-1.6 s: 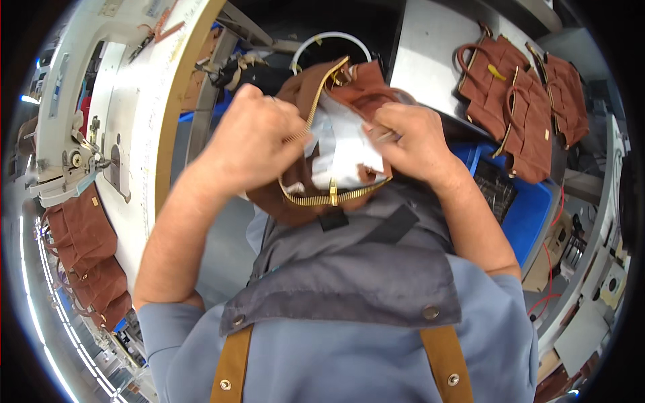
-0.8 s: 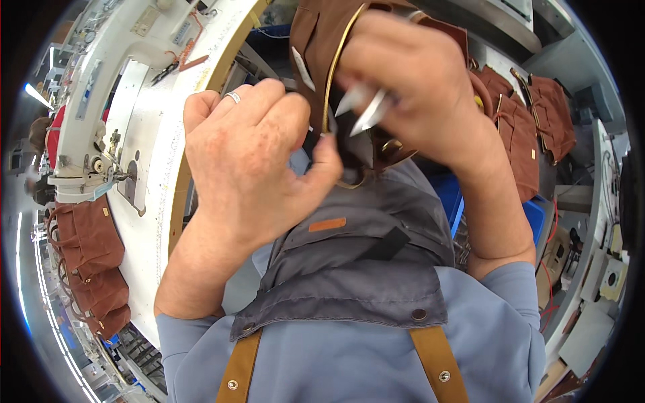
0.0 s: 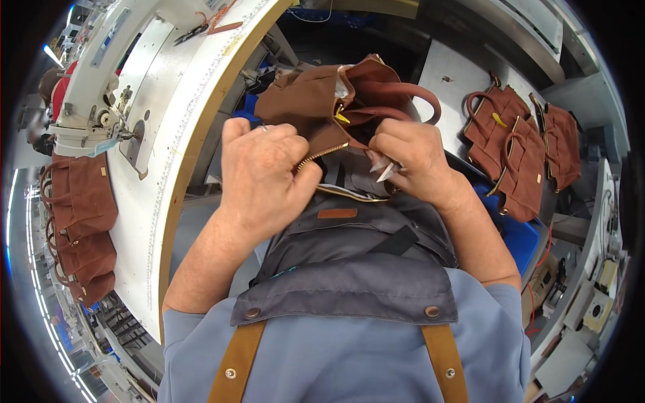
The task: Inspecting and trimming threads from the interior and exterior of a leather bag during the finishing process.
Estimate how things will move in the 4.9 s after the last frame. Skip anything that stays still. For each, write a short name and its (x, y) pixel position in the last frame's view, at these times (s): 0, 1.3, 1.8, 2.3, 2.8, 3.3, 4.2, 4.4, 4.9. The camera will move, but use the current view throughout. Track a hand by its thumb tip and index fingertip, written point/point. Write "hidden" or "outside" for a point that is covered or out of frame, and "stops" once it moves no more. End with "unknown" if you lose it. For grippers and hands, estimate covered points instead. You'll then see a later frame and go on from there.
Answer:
brown zippered bag with white inner backing: (338, 121) (315, 142) (316, 141) (318, 126) (319, 128) (323, 128) (318, 125) (312, 133) (308, 121)
metal thread snips: (387, 169) (373, 168) (370, 178) (352, 162) (359, 152) (358, 163) (342, 158) (327, 152) (317, 162)
left hand: (301, 162)/(282, 172) (290, 176)/(280, 183) (303, 165)/(293, 169) (305, 164)/(299, 171) (306, 156)/(297, 166) (308, 146)/(290, 157) (277, 156)/(290, 133) (273, 155)/(277, 136) (270, 165)/(272, 146)
right hand: (374, 157)/(382, 150) (340, 155)/(351, 149) (336, 171)/(339, 164) (317, 166)/(326, 153) (321, 148)/(321, 149) (319, 160)/(322, 156) (311, 154)/(318, 144) (301, 154)/(304, 132) (301, 181)/(287, 147)

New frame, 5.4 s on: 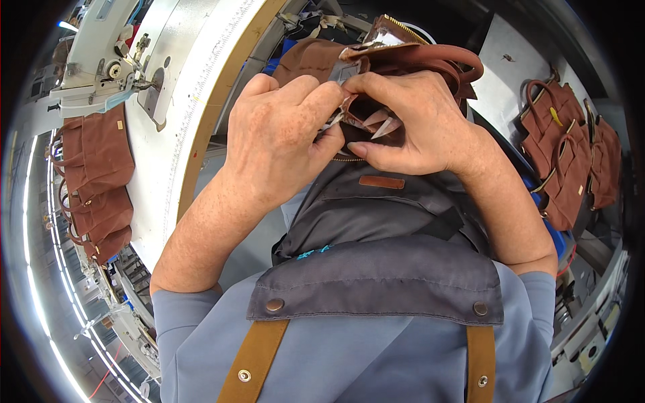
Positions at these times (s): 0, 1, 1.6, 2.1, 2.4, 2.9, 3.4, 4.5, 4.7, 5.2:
brown zippered bag with white inner backing: (368, 71) (366, 70) (359, 69) (371, 65) (369, 67) (369, 67) (363, 71) (352, 120) (361, 109) (353, 97)
metal thread snips: (384, 123) (355, 118) (369, 117) (382, 120) (383, 120) (383, 116) (394, 136) (416, 152) (417, 144) (418, 126)
left hand: (321, 126)/(324, 109) (317, 129)/(315, 123) (323, 140)/(319, 117) (289, 96)/(316, 70) (300, 96)/(307, 92) (300, 110)/(306, 96) (283, 90)/(285, 82) (320, 139)/(323, 130) (319, 125)/(319, 102) (311, 139)/(308, 128)
right hand: (365, 144)/(355, 99) (346, 125)/(347, 104) (347, 125)/(338, 85) (365, 110)/(365, 103) (367, 109)/(364, 102) (363, 111)/(362, 100) (369, 120)/(375, 115) (370, 142)/(387, 138) (382, 114)/(386, 136) (386, 120)/(393, 103)

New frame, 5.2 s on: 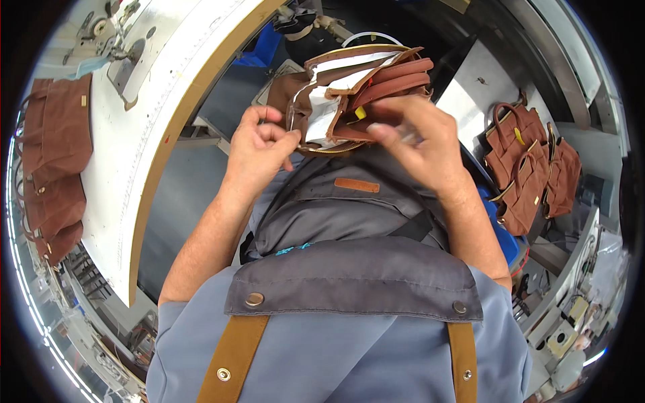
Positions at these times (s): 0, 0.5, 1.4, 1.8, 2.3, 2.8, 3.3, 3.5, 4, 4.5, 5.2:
brown zippered bag with white inner backing: (345, 99) (343, 94) (349, 97) (345, 125) (334, 127) (325, 106) (335, 104) (339, 120) (340, 115) (377, 123) (366, 126)
metal thread snips: (408, 134) (424, 82) (395, 103) (390, 111) (392, 93) (387, 137) (391, 116) (393, 108) (415, 93) (446, 147) (430, 98)
left hand: (292, 136)/(289, 124) (272, 145)/(269, 119) (345, 116)/(367, 91) (357, 105)/(363, 94) (354, 105)/(358, 101) (360, 162)/(362, 157) (338, 125)/(340, 121) (327, 107)/(331, 101) (330, 80)/(349, 75) (373, 199)/(370, 201) (289, 122)/(320, 118)
right hand: (378, 124)/(386, 109) (405, 76)/(402, 89) (371, 102)/(359, 102) (372, 116)/(358, 114) (377, 110)/(377, 107) (372, 118)/(372, 104) (373, 102)/(379, 94) (368, 113)/(378, 91) (375, 139)/(378, 122) (412, 133)/(442, 116) (433, 96)/(439, 93)

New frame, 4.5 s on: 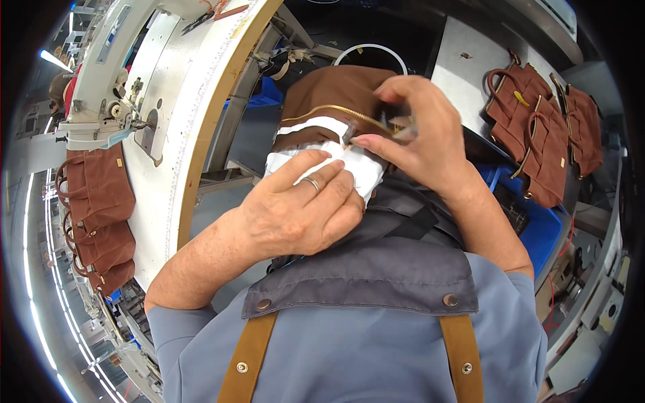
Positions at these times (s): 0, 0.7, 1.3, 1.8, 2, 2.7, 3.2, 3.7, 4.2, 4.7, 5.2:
brown zippered bag with white inner backing: (328, 131) (329, 136) (339, 111) (339, 115) (333, 116) (333, 113) (341, 111) (337, 111) (299, 116) (351, 126) (375, 131)
metal thread snips: (403, 131) (403, 90) (402, 104) (426, 96) (425, 99) (375, 94) (391, 76) (440, 76) (439, 84) (444, 73) (459, 91)
left hand: (344, 196)/(339, 198) (244, 152)/(253, 145) (260, 105)/(269, 94) (245, 127)/(251, 119) (247, 127)/(252, 117) (263, 135)/(271, 125) (267, 135)/(274, 129) (253, 141)/(261, 137) (198, 161)/(152, 165) (281, 155)/(293, 167) (342, 194)/(353, 174)
right hand: (367, 130)/(388, 104) (405, 87)/(410, 83) (363, 115)/(373, 117) (398, 87)/(390, 90) (397, 94)/(392, 96) (377, 108)/(378, 85) (385, 86)/(396, 66) (408, 77)/(412, 72) (420, 76)/(433, 70) (409, 71)/(412, 69) (435, 88)/(432, 92)

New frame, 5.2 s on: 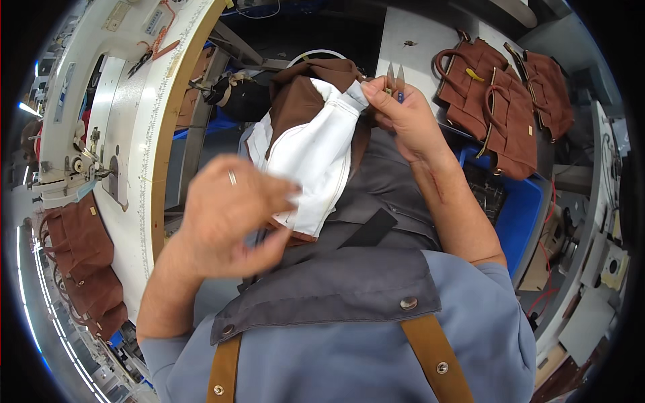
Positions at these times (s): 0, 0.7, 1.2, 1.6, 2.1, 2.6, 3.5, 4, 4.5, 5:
brown zippered bag with white inner backing: (312, 146) (320, 143) (323, 150) (304, 158) (304, 147) (310, 159) (312, 161) (313, 162) (314, 163) (314, 157)
metal thread snips: (395, 85) (377, 138) (370, 131) (370, 114) (366, 130) (379, 127) (342, 141) (340, 144) (342, 143) (366, 145)
left hand: (283, 221)/(286, 201) (315, 133)/(314, 135) (320, 125)/(324, 122) (312, 113)/(304, 102) (331, 142)/(307, 138) (323, 135)/(312, 144) (326, 131)/(318, 138) (330, 134)/(322, 141) (333, 134)/(326, 142) (328, 141)/(322, 147)
right hand: (367, 88)/(366, 92) (358, 122)/(364, 116) (357, 116)/(356, 107) (340, 119)/(336, 128) (336, 136)/(332, 140) (344, 139)/(345, 137) (356, 148)/(355, 133) (363, 146)/(359, 138) (364, 146)/(365, 142) (356, 148)/(358, 126)

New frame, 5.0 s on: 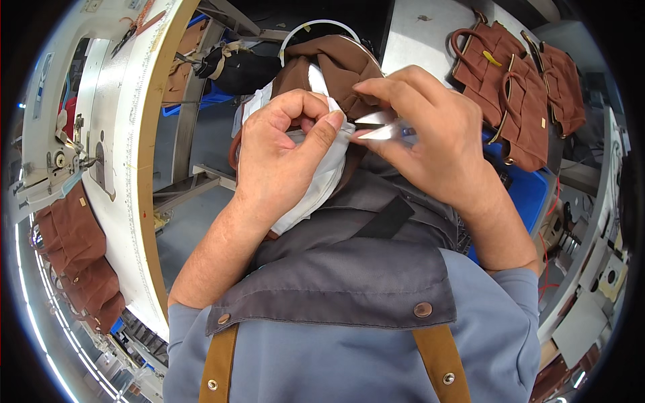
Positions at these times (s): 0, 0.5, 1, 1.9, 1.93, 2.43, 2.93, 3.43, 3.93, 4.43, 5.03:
brown zippered bag with white inner backing: (322, 136) (328, 115) (328, 116) (326, 128) (324, 128) (311, 131) (319, 132) (322, 126) (319, 137) (315, 124) (318, 122)
metal thread snips: (385, 126) (386, 112) (357, 121) (331, 103) (325, 99) (313, 75) (306, 74) (325, 77) (337, 96) (359, 122) (354, 117)
left hand: (340, 118)/(332, 125) (335, 127)/(325, 132) (328, 130)/(321, 137) (303, 112)/(291, 119) (301, 110)/(288, 116) (299, 99)/(282, 104) (313, 94)/(300, 102) (311, 98)/(313, 81) (317, 106)/(318, 86) (337, 120)/(331, 117) (342, 122)/(339, 120)
right hand: (373, 128)/(377, 102) (381, 111)/(379, 96) (373, 133)/(377, 112) (323, 114)/(333, 100) (321, 108)/(327, 99) (297, 93)/(308, 87) (294, 87)/(306, 73) (313, 91)/(327, 82) (322, 120)/(344, 86) (377, 137)/(376, 120) (377, 132)/(371, 112)

